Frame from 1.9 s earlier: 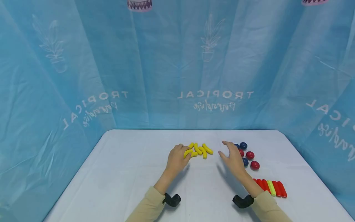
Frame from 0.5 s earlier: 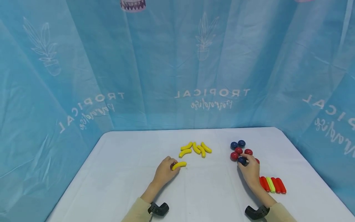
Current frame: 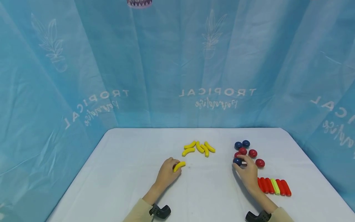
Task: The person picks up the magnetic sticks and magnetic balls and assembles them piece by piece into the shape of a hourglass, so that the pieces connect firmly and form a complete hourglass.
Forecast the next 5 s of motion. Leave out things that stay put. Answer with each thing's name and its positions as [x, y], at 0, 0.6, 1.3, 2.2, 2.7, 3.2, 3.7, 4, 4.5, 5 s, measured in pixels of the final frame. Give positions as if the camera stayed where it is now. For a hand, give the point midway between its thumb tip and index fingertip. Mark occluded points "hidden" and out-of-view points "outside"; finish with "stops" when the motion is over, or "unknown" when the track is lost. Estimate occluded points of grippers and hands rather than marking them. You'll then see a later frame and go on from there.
yellow curved magnetic stick: [179, 166] [182, 171] [184, 173] [182, 184] [182, 184] [181, 183] [181, 184] [183, 184] [189, 188] [184, 189]
blue magnetic ball: [237, 162] [214, 165] [194, 169] [189, 172] [188, 172] [188, 171] [186, 170] [184, 169] [183, 173] [179, 172]
yellow curved magnetic stick: [206, 150] [206, 150] [206, 150] [204, 148] [207, 149] [207, 153] [199, 165] [196, 168] [192, 167] [190, 168]
left hand: [177, 165] [180, 171] [181, 173] [186, 171] [186, 171] [185, 171] [184, 169] [183, 169] stops
right hand: [231, 159] [208, 163] [188, 168] [203, 148] [204, 149] [205, 154] [198, 165] [194, 168] [201, 161] [228, 151]

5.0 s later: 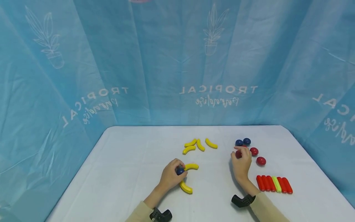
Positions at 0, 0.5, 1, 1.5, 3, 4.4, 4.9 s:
yellow curved magnetic stick: [185, 187] [182, 192] [183, 189] [184, 189] [194, 193] [195, 191] [197, 191]
blue magnetic ball: [180, 171] [180, 173] [179, 176] [179, 178] [181, 187] [182, 188] [183, 191]
yellow curved magnetic stick: [191, 166] [186, 170] [185, 167] [185, 166] [182, 170] [180, 172] [177, 187]
red magnetic ball: [239, 154] [238, 155] [216, 158] [196, 166] [188, 166] [184, 165] [179, 167]
yellow curved magnetic stick: [211, 144] [211, 144] [211, 144] [211, 144] [210, 144] [194, 165] [191, 167]
right hand: [229, 149] [231, 151] [210, 156] [192, 164] [209, 144] [195, 166] [215, 158]

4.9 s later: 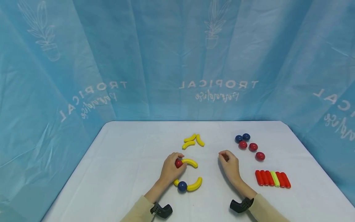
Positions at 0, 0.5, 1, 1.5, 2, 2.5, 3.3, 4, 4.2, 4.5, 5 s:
yellow curved magnetic stick: [196, 186] [197, 185] [198, 185] [197, 186] [198, 186] [197, 188] [199, 187] [207, 182] stops
blue magnetic ball: [183, 186] [185, 188] [185, 188] [185, 188] [186, 189] [186, 189] [191, 189] [196, 188] stops
yellow curved magnetic stick: [176, 182] [177, 183] [177, 183] [177, 183] [177, 183] [177, 183] [181, 183] [185, 182] stops
red magnetic ball: [243, 145] [242, 145] [239, 147] [216, 158] [200, 167] [200, 167] [203, 169] [206, 168] stops
left hand: [181, 160] [180, 161] [181, 161] [181, 161] [182, 162] [182, 161] [185, 163] [185, 165] stops
right hand: [215, 154] [232, 142] [231, 145] [209, 155] [196, 166] [194, 176] [193, 181] [229, 166] [252, 164] [280, 170] [282, 173]

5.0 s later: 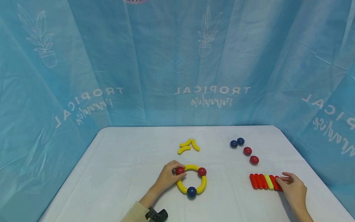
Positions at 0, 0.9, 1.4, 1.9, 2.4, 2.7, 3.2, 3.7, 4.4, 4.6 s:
red magnetic stick: [279, 182] [231, 161] [204, 163] [203, 166] [204, 162] stops
red magnetic stick: [274, 183] [274, 183] [274, 183] [274, 183] [274, 183] [274, 183] [274, 183] [275, 180] [238, 170] [217, 171]
right hand: [276, 176] [229, 156] [199, 159] [197, 165] [199, 162] [220, 161] [269, 174] [271, 176] [232, 165] [212, 167]

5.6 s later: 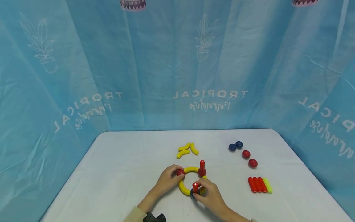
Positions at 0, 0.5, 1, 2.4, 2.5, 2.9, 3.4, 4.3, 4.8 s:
yellow curved magnetic stick: [204, 188] [201, 172] [194, 171] [192, 167] stops
blue magnetic ball: [194, 194] [205, 184] [204, 175] [203, 168] stops
yellow curved magnetic stick: [183, 188] [195, 194] [207, 189] [208, 178] stops
red magnetic ball: [180, 173] [183, 188] [197, 195] [202, 190] stops
yellow curved magnetic stick: [191, 169] [182, 175] [186, 189] [189, 188] stops
red magnetic ball: [202, 172] [191, 168] [184, 176] stops
red magnetic stick: [202, 165] [190, 161] [184, 170] stops
red magnetic stick: [195, 187] [207, 178] [208, 168] [204, 161] stops
lime green magnetic stick: [268, 186] [268, 186] [268, 186] hidden hidden [269, 181] [235, 173] [202, 183] [202, 182]
right hand: [189, 189] [200, 181] [200, 170] [248, 169] [257, 172] [263, 177] [230, 168] [195, 183] [195, 184]

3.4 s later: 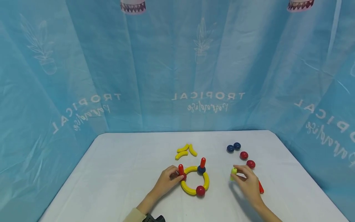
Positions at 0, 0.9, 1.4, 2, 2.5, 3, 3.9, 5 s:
red magnetic stick: [181, 170] [181, 170] [181, 170] [181, 170] [181, 170] [181, 170] [181, 170] [188, 172]
lime green magnetic stick: [234, 173] [201, 183] [201, 183] [202, 184] [202, 184] [202, 184] [202, 184] [200, 179]
red magnetic ball: [251, 164] [251, 164] [251, 164] [251, 164] [251, 164] [251, 163] [203, 174] [198, 169]
right hand: [228, 169] [193, 184] [194, 185] [227, 164] [244, 162] [247, 163] [198, 174] [195, 179]

